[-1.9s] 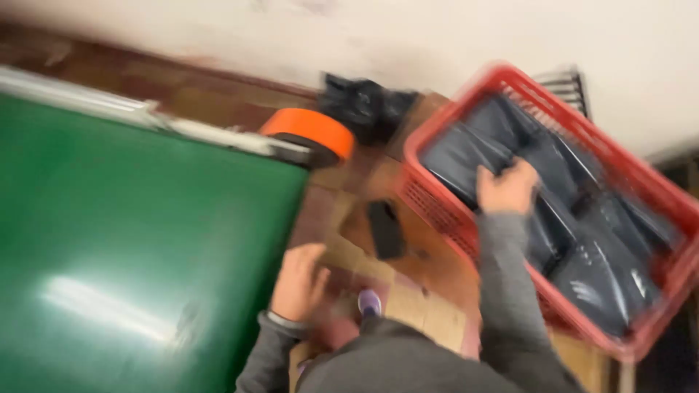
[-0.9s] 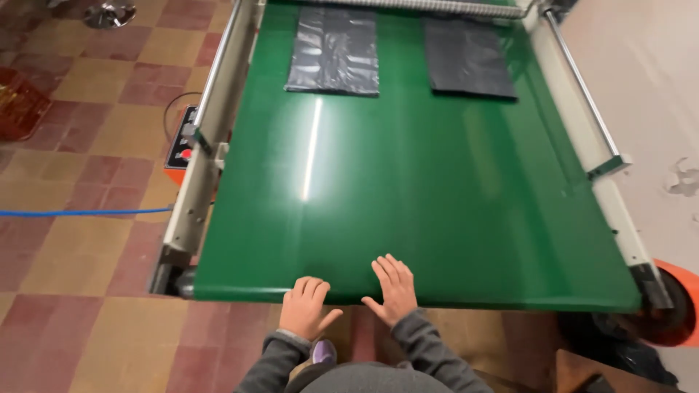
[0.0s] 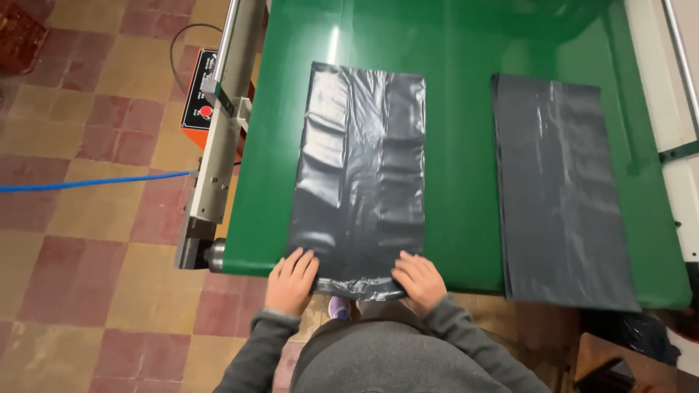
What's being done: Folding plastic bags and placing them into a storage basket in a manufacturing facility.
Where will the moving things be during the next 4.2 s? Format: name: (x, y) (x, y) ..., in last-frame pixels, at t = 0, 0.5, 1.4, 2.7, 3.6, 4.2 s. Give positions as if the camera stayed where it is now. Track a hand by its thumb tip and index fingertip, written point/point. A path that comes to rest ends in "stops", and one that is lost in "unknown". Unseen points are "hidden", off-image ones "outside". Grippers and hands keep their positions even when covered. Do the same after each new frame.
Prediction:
glossy black plastic bag: (360, 180) (360, 184) (371, 176) (369, 198) (396, 202) (387, 210)
dark gray plastic bag: (562, 191) (562, 191) (562, 191) (562, 191) (562, 191) (579, 198)
left hand: (312, 285)/(314, 257) (318, 148)/(316, 144) (337, 115)/(324, 97) (324, 231)/(323, 227) (435, 233)/(432, 211) (539, 297)/(544, 290)
right hand: (398, 291)/(394, 267) (429, 165)/(434, 159) (398, 123)/(403, 107) (355, 243)/(350, 217) (477, 303)/(486, 279) (622, 315)/(620, 300)

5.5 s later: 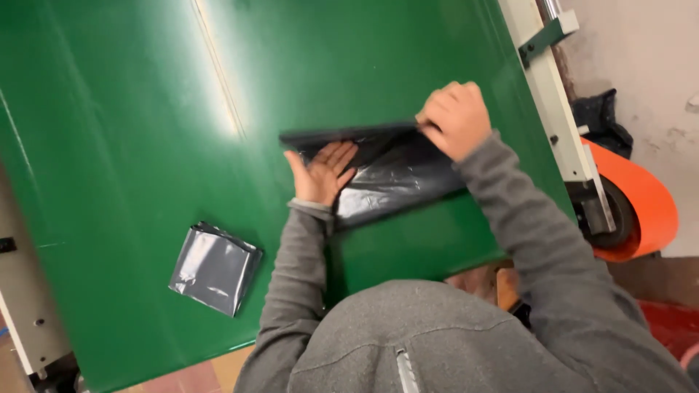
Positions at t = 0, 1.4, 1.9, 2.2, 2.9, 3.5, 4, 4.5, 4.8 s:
glossy black plastic bag: (216, 269) (216, 269) (216, 269) (229, 265) (235, 289) outside hidden hidden hidden
dark gray plastic bag: (388, 172) (427, 194) (321, 257) (211, 277) (228, 306) outside outside outside outside
left hand: (295, 150)/(342, 144) (402, 176)/(389, 170) (292, 272)/(278, 265) (193, 258)/(180, 255) (221, 278)/(210, 269) outside outside outside outside
right hand: (418, 126)/(423, 120) (449, 206)/(443, 198) (354, 243)/(359, 219) (245, 277)/(248, 254) (243, 314)/(259, 271) outside outside outside outside

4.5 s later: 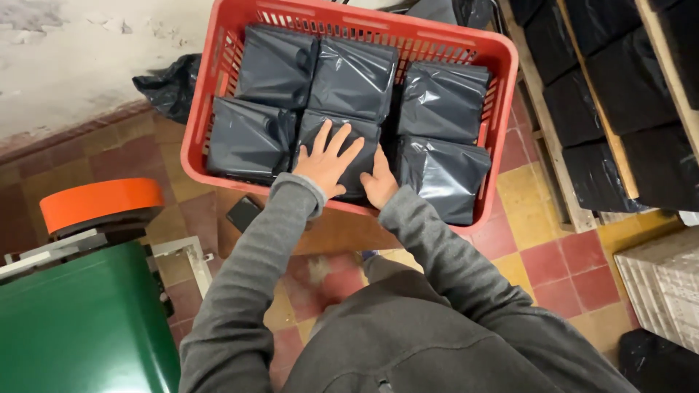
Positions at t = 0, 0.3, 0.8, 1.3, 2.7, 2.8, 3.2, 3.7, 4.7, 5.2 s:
dark gray plastic bag: (339, 151) (335, 149) (258, 273) hidden hidden hidden hidden hidden hidden hidden
dark gray plastic bag: hidden hidden outside outside outside outside outside outside (95, 375) outside
left hand: (340, 192)/(362, 141) (344, 188)/(363, 142) (243, 363)/(213, 357) outside outside outside outside outside outside outside
right hand: (364, 173)/(377, 140) (368, 170)/(383, 137) (224, 379)/(191, 358) outside (4, 391)/outside (9, 389)/outside outside (80, 384)/outside (126, 349)/(125, 350) outside

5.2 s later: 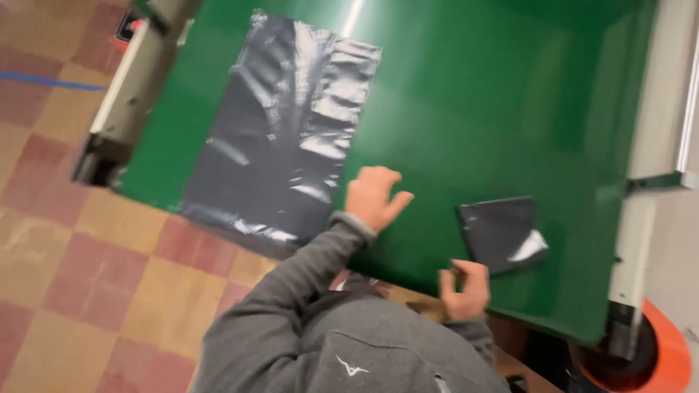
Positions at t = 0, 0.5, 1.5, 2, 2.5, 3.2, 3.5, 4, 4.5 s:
glossy black plastic bag: (284, 131) (284, 144) (312, 122) (307, 122) (302, 125) (286, 142) (303, 173) (321, 177) (515, 240)
left hand: (405, 195)/(394, 179) (196, 207)/(204, 210) (259, 64)/(258, 60) (254, 67)/(256, 63) (254, 70)/(288, 96) (229, 160)/(234, 152) (273, 171)/(269, 182) (306, 160)/(296, 144) (507, 213)/(498, 197)
right hand: (447, 271)/(458, 262) (309, 254)/(284, 233) (377, 82)/(388, 81) (355, 87)/(368, 71) (331, 90)/(337, 82) (270, 189)/(267, 157) (270, 216)/(266, 201) (321, 204)/(324, 207) (522, 264)/(558, 275)

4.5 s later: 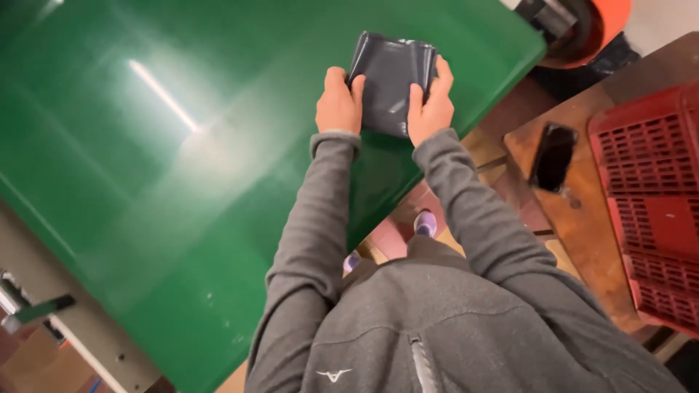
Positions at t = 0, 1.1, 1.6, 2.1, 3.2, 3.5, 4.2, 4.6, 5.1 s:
dark gray plastic bag: (395, 87) (605, 68) hidden hidden hidden hidden hidden hidden hidden
glossy black plastic bag: (391, 83) (661, 57) outside hidden hidden hidden hidden hidden hidden
glossy black plastic bag: hidden hidden hidden (3, 28) (188, 276) (170, 289) (197, 212) (191, 215) (194, 249)
left hand: (359, 80)/(342, 80) (627, 83)/(661, 46) (495, 155)/(497, 126) (413, 211)/(401, 190) (265, 353)/(232, 342) (234, 379)/(226, 370) (128, 221)/(122, 227) (167, 213)/(170, 206) (130, 283)/(161, 252)
right hand: (413, 89)/(438, 61) outside outside unknown

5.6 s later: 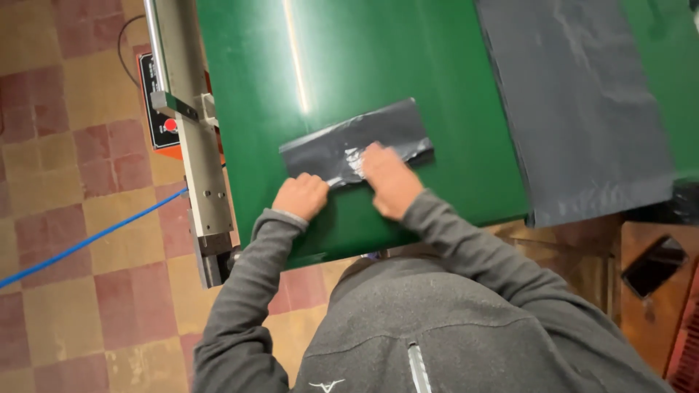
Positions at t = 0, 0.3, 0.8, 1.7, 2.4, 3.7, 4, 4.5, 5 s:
glossy black plastic bag: (356, 144) (385, 159) (395, 155) (380, 155) stops
dark gray plastic bag: (573, 107) (573, 107) (573, 107) (548, 95) (506, 87) (540, 99) (555, 121) (569, 113) (490, 117)
left hand: (327, 197)/(323, 192) (359, 160)/(364, 175) (382, 144)/(359, 141) (569, 175)/(561, 173) (491, 20)/(475, 18) (528, 142)/(524, 139) (577, 83)/(567, 106) (576, 80)/(564, 73) (482, 119)/(466, 116)
right hand: (380, 192)/(366, 166) (386, 204)/(380, 197) (427, 184)/(423, 172) (678, 166)/(672, 157) (566, 6)/outside (558, 141)/(555, 109) (568, 158)/(561, 153) (602, 119)/(596, 116) (509, 139)/(521, 110)

